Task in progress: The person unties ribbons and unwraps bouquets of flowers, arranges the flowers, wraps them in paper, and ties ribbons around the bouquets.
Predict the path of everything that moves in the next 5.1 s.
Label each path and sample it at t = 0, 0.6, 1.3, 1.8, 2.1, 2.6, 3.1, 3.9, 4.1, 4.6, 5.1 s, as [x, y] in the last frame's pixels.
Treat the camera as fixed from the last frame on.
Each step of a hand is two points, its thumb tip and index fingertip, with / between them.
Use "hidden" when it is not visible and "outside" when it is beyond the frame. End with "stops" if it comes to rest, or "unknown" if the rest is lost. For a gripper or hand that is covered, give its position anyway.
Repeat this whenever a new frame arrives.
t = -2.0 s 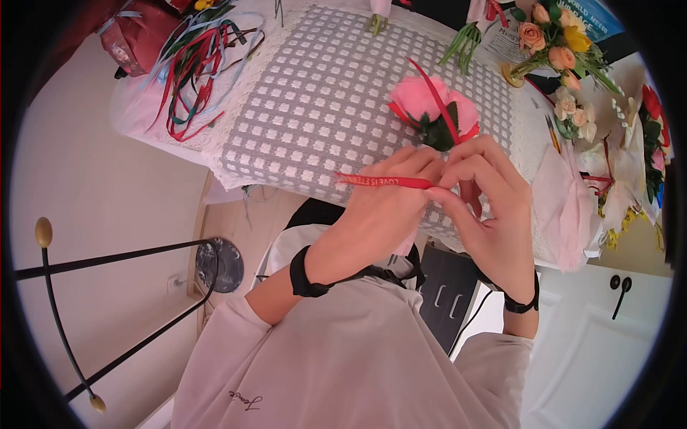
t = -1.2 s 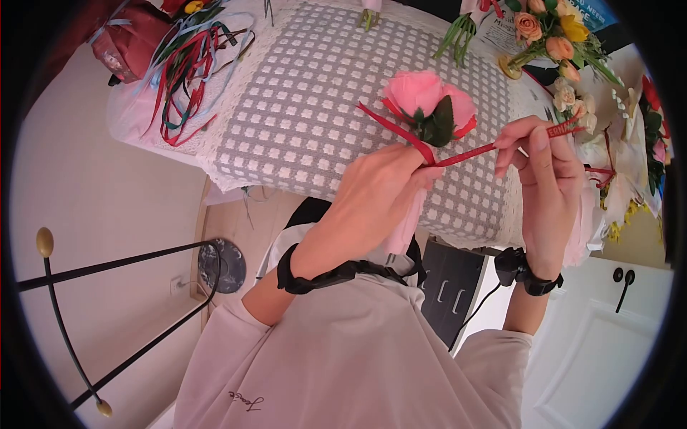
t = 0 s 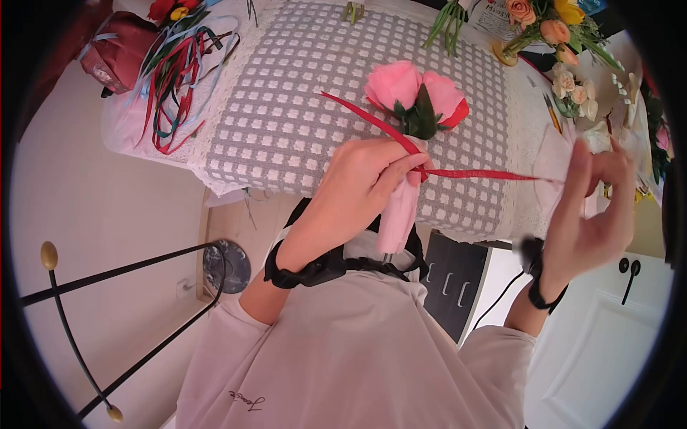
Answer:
left hand: [410, 160]/[421, 161] [411, 161]/[418, 158] [414, 165]/[421, 161] [418, 171]/[423, 168] [415, 169]/[419, 161] [421, 171]/[419, 163] [420, 169]/[418, 164] [422, 169]/[419, 165] [417, 168]/[419, 161] [415, 168]/[417, 162] [411, 165]/[415, 163]
right hand: [585, 136]/[587, 158] [442, 194]/[440, 180] [470, 203]/[471, 196] [472, 200]/[474, 192] [481, 206]/[485, 196] [513, 208]/[520, 191] [565, 184]/[571, 186] [435, 163]/[459, 160] [441, 161]/[466, 157] [478, 169]/[494, 165] [526, 182]/[534, 179]

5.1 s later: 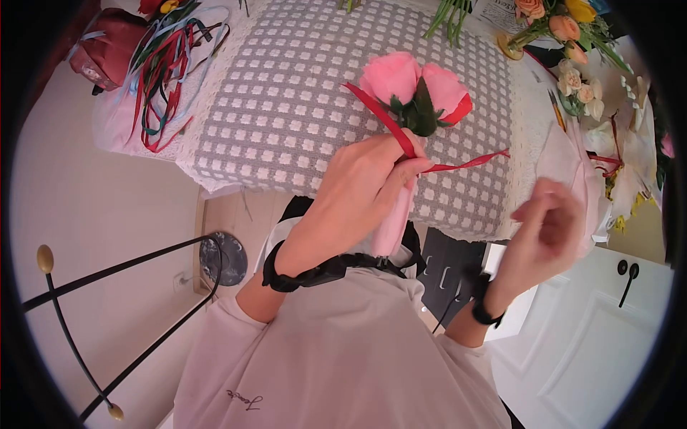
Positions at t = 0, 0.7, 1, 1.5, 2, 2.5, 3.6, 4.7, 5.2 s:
red ribbon with gold lettering: [428, 168] [407, 154] [398, 156] [395, 155] [413, 165] [415, 170] [416, 170] [405, 163] [402, 163]
left hand: [409, 163]/[414, 161] [415, 158]/[415, 159] [415, 156]/[407, 158] [407, 156]/[405, 148] [412, 153]/[403, 156] [411, 154]/[403, 154] [407, 155]/[403, 147] [399, 150]/[391, 149] [384, 147]/[373, 152]
right hand: [530, 185]/[540, 182] [417, 182]/[430, 151] [415, 177]/[421, 158] [421, 173]/[424, 164] [413, 185]/[420, 175] [407, 190]/[421, 180] [420, 190]/[433, 183] [478, 200]/[473, 187] [482, 196]/[477, 185]

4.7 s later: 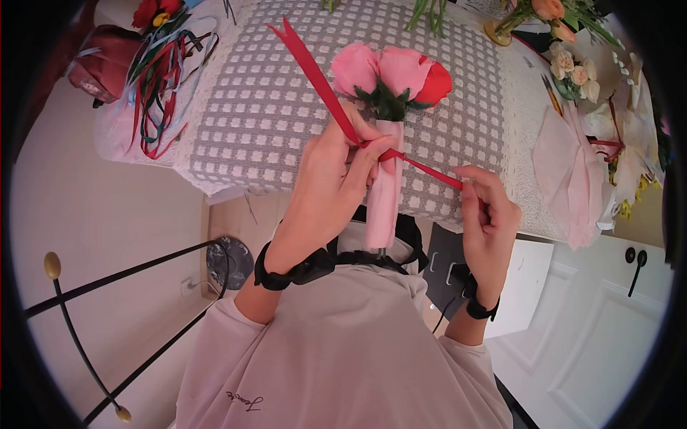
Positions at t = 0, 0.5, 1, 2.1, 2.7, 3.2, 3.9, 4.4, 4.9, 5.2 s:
pink and red rose bouquet with pink-wrapped stems: [390, 122] [386, 120] [387, 120] [393, 98] [387, 123] stops
red ribbon with gold lettering: [391, 154] [388, 155] [389, 160] [392, 174] [388, 179] [386, 182] [413, 173] [377, 172] [374, 161] [383, 159]
left hand: [382, 141]/[374, 142] [368, 139]/[357, 145] [374, 150]/[369, 140] [379, 119]/[388, 85] [414, 113]/[412, 70] [426, 92]/[450, 92] [464, 90]/[442, 100] [343, 71]/[366, 71] [310, 135]/[279, 162] [367, 143]/[344, 165]
right hand: [470, 188]/[463, 175] [474, 185]/[468, 173] [487, 182]/[480, 197] [457, 144]/[464, 125] [477, 128]/[483, 111] [480, 127]/[484, 110] [469, 130]/[477, 116] [490, 130]/[480, 117] [483, 109]/[474, 103] [483, 110]/[472, 104]

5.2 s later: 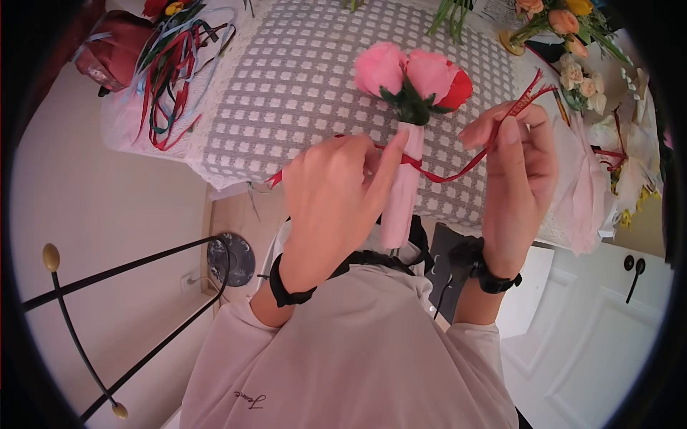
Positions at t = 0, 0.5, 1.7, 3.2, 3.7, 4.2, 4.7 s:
left hand: [392, 145]/[367, 165] [393, 146]/[384, 151] [389, 142]/[379, 145] [394, 147]/[402, 124] [384, 146]/[396, 121] [396, 149]/[413, 141] [388, 142]/[401, 131]
right hand: [509, 121]/[498, 114] [524, 136]/[510, 128] [444, 169]/[448, 147] [436, 161]/[443, 141] [434, 165]/[434, 147] [454, 149]/[462, 146] [451, 146]/[449, 137]

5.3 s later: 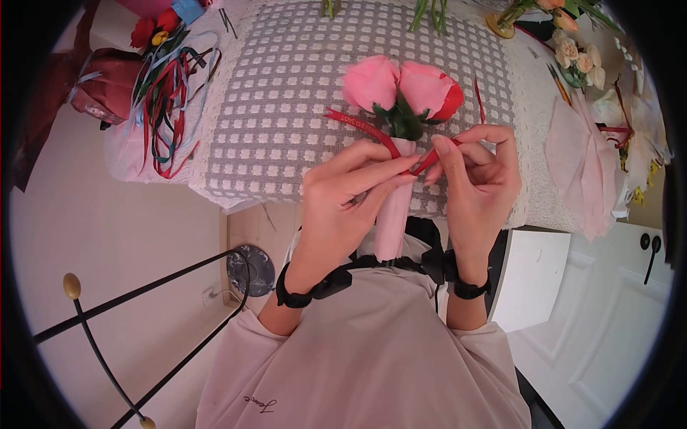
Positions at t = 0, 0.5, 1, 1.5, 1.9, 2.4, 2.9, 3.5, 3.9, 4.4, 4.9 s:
red ribbon with gold lettering: [411, 172] [422, 170] [424, 165] [419, 170] [404, 177] [405, 174] [407, 167] [413, 159] [407, 166] [418, 163] [425, 173]
left hand: [399, 180]/[411, 154] [406, 178]/[413, 161] [405, 177]/[412, 162] [400, 178]/[412, 162] [386, 167]/[402, 150] [383, 168]/[402, 158] [399, 164]/[392, 129] [404, 162]/[402, 150] [394, 150]/[393, 139] [408, 161]/[415, 147] [414, 168]/[397, 142]
right hand: [439, 139]/[459, 137] [453, 156]/[466, 137] [432, 171]/[438, 129] [424, 176]/[423, 158] [435, 176]/[429, 173] [425, 159]/[416, 150] [427, 161]/[425, 148] [426, 162]/[429, 152] [426, 160]/[427, 150] [423, 160]/[417, 138] [426, 165]/[424, 153]

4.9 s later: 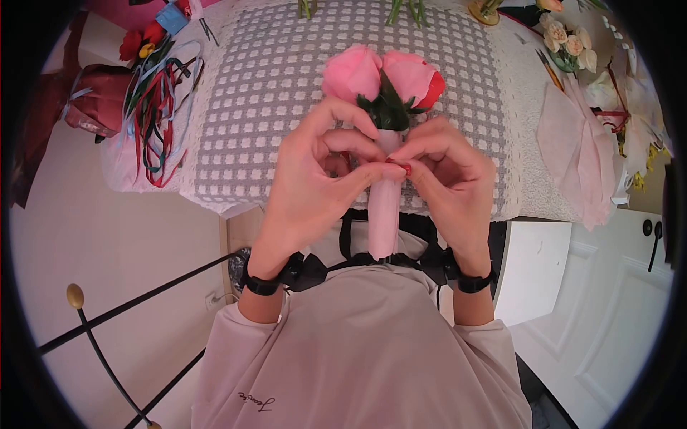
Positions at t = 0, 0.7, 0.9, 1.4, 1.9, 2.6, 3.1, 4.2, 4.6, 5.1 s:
pink and red rose bouquet with pink-wrapped stems: [389, 131] [388, 132] [388, 132] [390, 132] [390, 134] [389, 134] [404, 125] [395, 130] [396, 132] [400, 131]
left hand: [392, 164]/[372, 138] [387, 169]/[377, 162] [382, 174]/[373, 169] [383, 164]/[376, 165] [386, 170]/[377, 172] [386, 168]/[380, 167] [347, 146]/[339, 147] [380, 167]/[375, 161] [377, 168]/[375, 160] [368, 174]/[367, 170]
right hand: [405, 160]/[401, 147] [408, 160]/[398, 153] [408, 156]/[402, 150] [400, 183]/[396, 160] [397, 188]/[409, 176] [404, 179]/[409, 185] [429, 169]/[441, 170] [419, 176]/[432, 175] [421, 177]/[432, 174] [427, 174]/[438, 175]

